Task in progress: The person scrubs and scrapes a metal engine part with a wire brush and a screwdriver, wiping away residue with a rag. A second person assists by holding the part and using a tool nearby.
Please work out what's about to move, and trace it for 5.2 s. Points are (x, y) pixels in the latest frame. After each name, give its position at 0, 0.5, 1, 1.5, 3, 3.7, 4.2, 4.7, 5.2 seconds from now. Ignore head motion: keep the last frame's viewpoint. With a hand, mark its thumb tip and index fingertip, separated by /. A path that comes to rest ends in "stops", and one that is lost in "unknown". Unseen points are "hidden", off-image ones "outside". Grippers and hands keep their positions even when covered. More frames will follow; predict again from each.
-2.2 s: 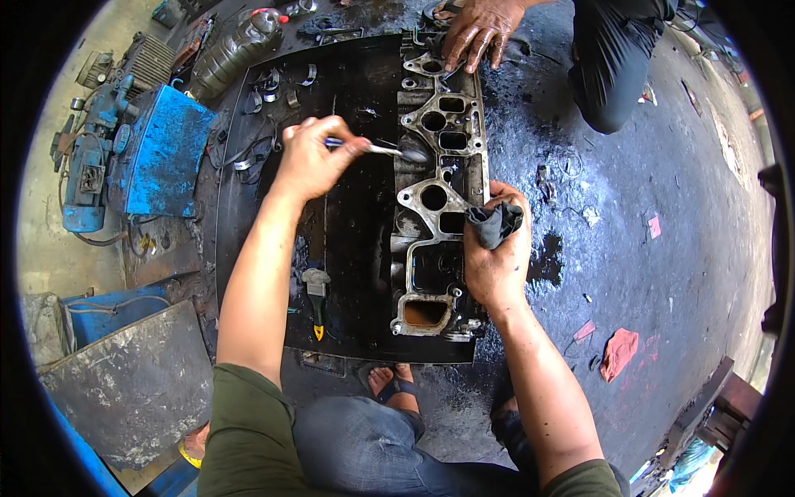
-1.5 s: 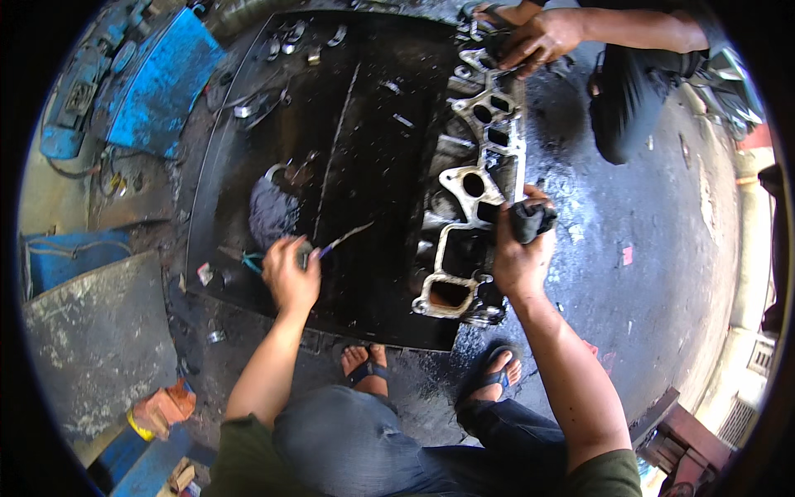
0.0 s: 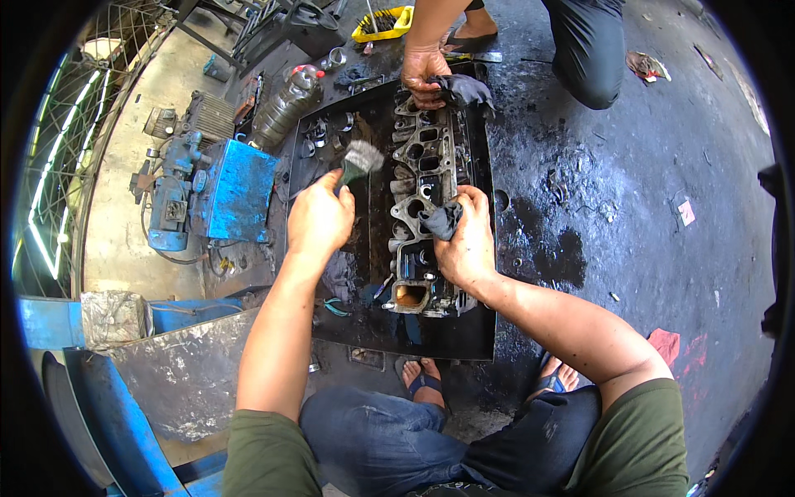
green paintbrush with yellow tip: (352, 169) (373, 188) (398, 158) (418, 159) (390, 140) (378, 127) (369, 123) (357, 256) (438, 312)
dark grey rag: (440, 221) (440, 222) (441, 220) (435, 221) (438, 225) (444, 223) (447, 223) (457, 225) (494, 205)
left hand: (351, 191)/(345, 174) (355, 209)/(351, 190) (383, 191)/(388, 173) (409, 183)/(413, 172) (387, 148)/(387, 141) (374, 144)/(376, 135) (375, 139)/(378, 129) (357, 269)/(359, 261) (423, 322)/(424, 314)
right hand: (439, 233)/(453, 197) (438, 233)/(451, 199) (441, 226)/(452, 197) (440, 229)/(450, 202) (435, 236)/(449, 204) (442, 234)/(454, 201) (442, 230)/(456, 202) (449, 229)/(456, 210) (468, 213)/(478, 187)

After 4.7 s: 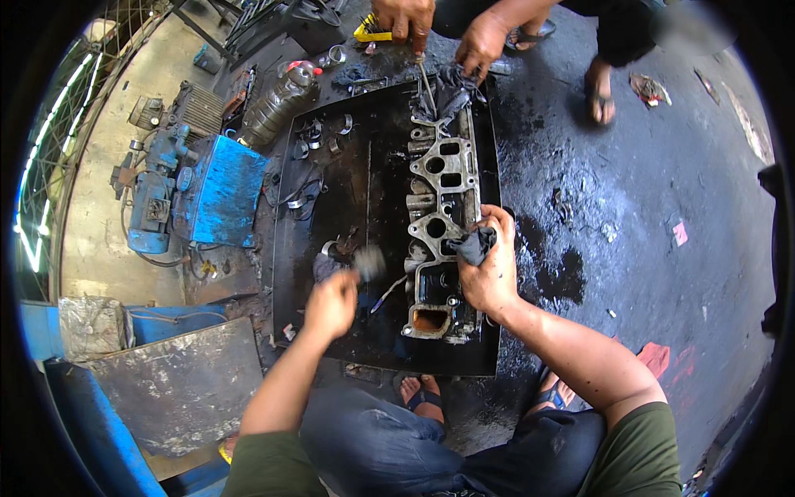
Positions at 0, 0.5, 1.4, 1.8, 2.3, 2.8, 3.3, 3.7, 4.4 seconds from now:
green paintbrush with yellow tip: (356, 270) (430, 327) (405, 145) (404, 144) (378, 163) (409, 151) (399, 142) (426, 149) (451, 176)
dark grey rag: (473, 245) (513, 226) (493, 241) (480, 242) (497, 246) (507, 247) (496, 246) (487, 248) (455, 246)
left hand: (358, 284)/(360, 275) (423, 338)/(423, 329) (400, 162)/(403, 153) (384, 169)/(389, 156) (367, 174)/(379, 148) (373, 166)/(398, 153) (377, 154)/(394, 144) (407, 164)/(414, 153) (442, 185)/(441, 180)
right hand: (464, 249)/(474, 229) (484, 232)/(496, 207) (473, 246)/(482, 230) (464, 250)/(475, 228) (475, 250)/(485, 233) (485, 249)/(493, 235) (480, 251)/(484, 235) (473, 253)/(481, 234) (452, 255)/(467, 228)

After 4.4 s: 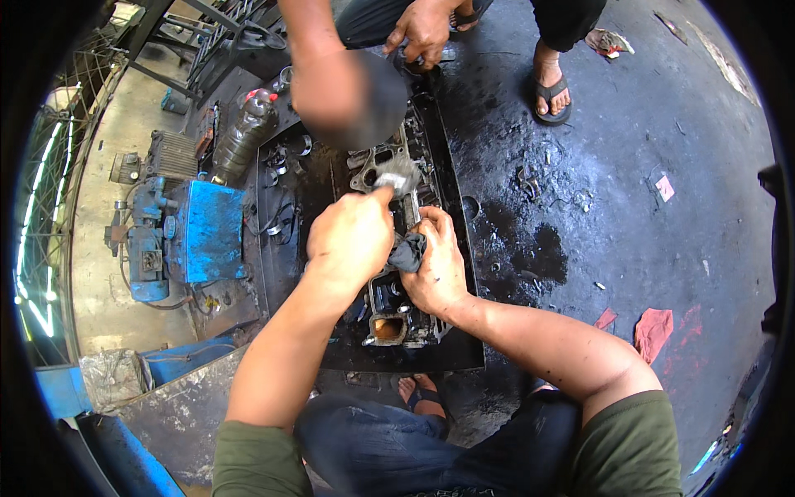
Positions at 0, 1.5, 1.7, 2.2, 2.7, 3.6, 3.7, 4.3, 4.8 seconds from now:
white and blue toothbrush: (366, 300) (366, 300) (366, 300) (366, 300) (366, 300) (366, 300) (366, 300) (366, 300) (377, 288)
green paintbrush with yellow tip: (389, 185) (353, 225) (352, 247) (345, 229) (341, 225) (334, 281) (339, 270) (372, 321) (409, 350)
dark grey rag: (407, 251) (431, 227) (427, 232) (424, 236) (429, 236) (447, 227) (447, 228) (445, 227) (436, 226)
left hand: (380, 197)/(382, 190) (357, 246)/(358, 229) (354, 265)/(356, 248) (342, 246)/(346, 234) (338, 243)/(339, 235) (338, 293)/(334, 281) (341, 274)/(336, 265) (381, 323)/(379, 318) (374, 315)/(364, 303)
right hand: (408, 260)/(416, 232) (411, 256)/(417, 209) (413, 254)/(412, 218) (412, 254)/(405, 223) (414, 257)/(405, 222) (423, 248)/(438, 233) (424, 250)/(437, 232) (423, 251)/(433, 230) (413, 246)/(417, 218)

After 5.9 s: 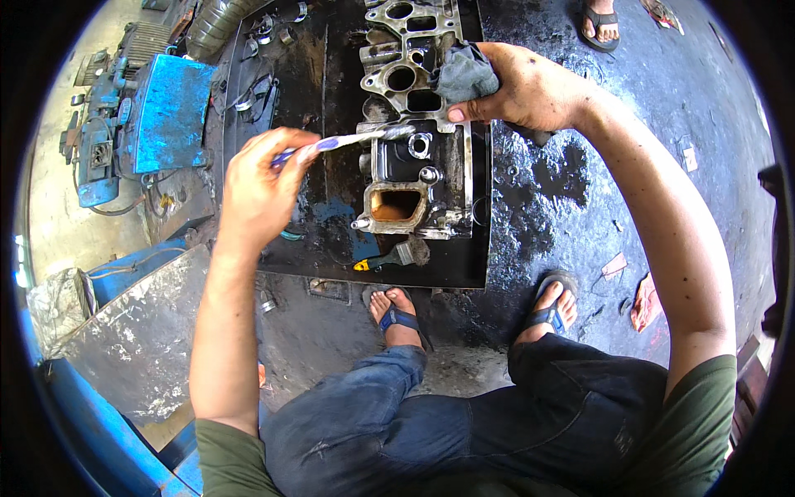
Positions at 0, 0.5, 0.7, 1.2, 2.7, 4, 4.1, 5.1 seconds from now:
white and blue toothbrush: (343, 142) (343, 141) (359, 135) (367, 137) (398, 120) (376, 244) (377, 245) (373, 250)
dark grey rag: (467, 73) (449, 77) (448, 75) (447, 72) (447, 69) (535, 192) (533, 197) (518, 196)
left hand: (316, 149)/(314, 139) (324, 146)/(314, 147) (327, 145)/(315, 143) (352, 148)/(331, 143) (373, 113)/(349, 91) (375, 238)/(369, 234) (371, 236)/(365, 231) (247, 219)/(231, 198)
right hand: (449, 118)/(455, 80) (447, 123)/(446, 77) (444, 128)/(445, 80) (445, 124)/(443, 76) (450, 118)/(445, 83) (510, 215)/(518, 193) (509, 216)/(518, 195) (483, 218)/(478, 196)

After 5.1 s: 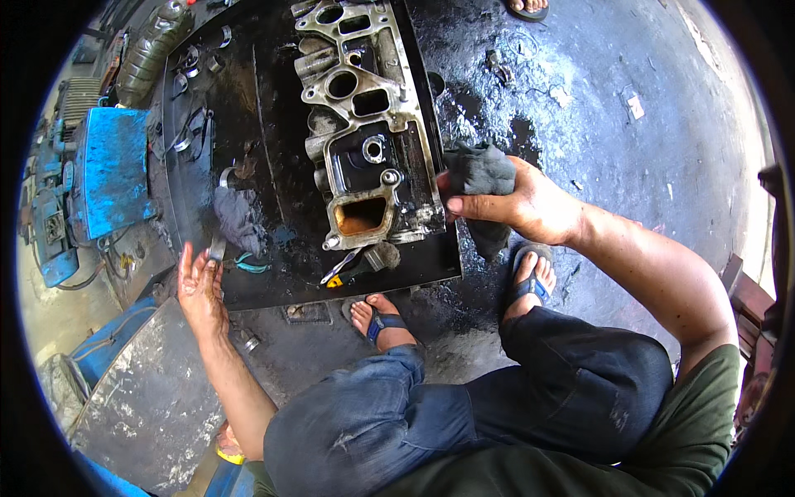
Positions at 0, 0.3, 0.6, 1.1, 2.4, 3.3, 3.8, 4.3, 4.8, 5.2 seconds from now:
dark grey rag: (481, 180) (480, 178) (464, 187) (455, 189) (456, 186) (456, 183) (456, 185) (455, 183) (460, 182) (462, 181)
flat metal scraper blade: (216, 251) (407, 258) (398, 229) (404, 231) (410, 227) (415, 226) (415, 227) (413, 225) (427, 219) (427, 216)
left hand: (210, 263)/(188, 244) (385, 275)/(409, 238) (386, 223)/(383, 217) (402, 221)/(363, 229) (397, 220)/(367, 238) (400, 210)/(379, 228) (403, 216)/(377, 236) (403, 210)/(380, 228) (413, 200)/(391, 222) (413, 195)/(393, 222)
right hand: (451, 210)/(439, 188) (452, 204)/(444, 188) (438, 219)/(416, 196) (429, 225)/(416, 205) (428, 228)/(414, 203) (428, 226)/(409, 197) (429, 225)/(409, 197) (429, 222)/(413, 198) (434, 220)/(416, 196) (436, 218)/(415, 195)

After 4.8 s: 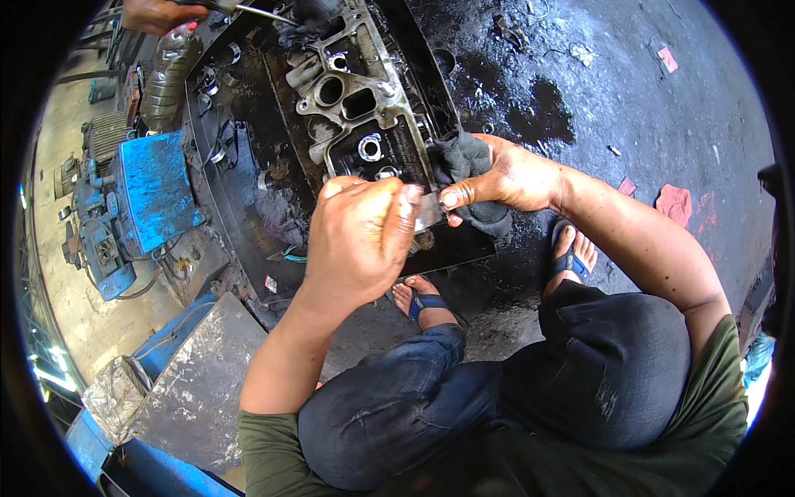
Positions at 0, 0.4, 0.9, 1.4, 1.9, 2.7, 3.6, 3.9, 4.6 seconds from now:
left hand: (410, 194)/(394, 216) (408, 189)/(395, 217) (399, 194)/(384, 222) (394, 198)/(382, 216) (404, 198)/(386, 220) (408, 202)/(384, 225) (406, 205)/(383, 231) (409, 210)/(386, 233) (403, 195)/(385, 224)

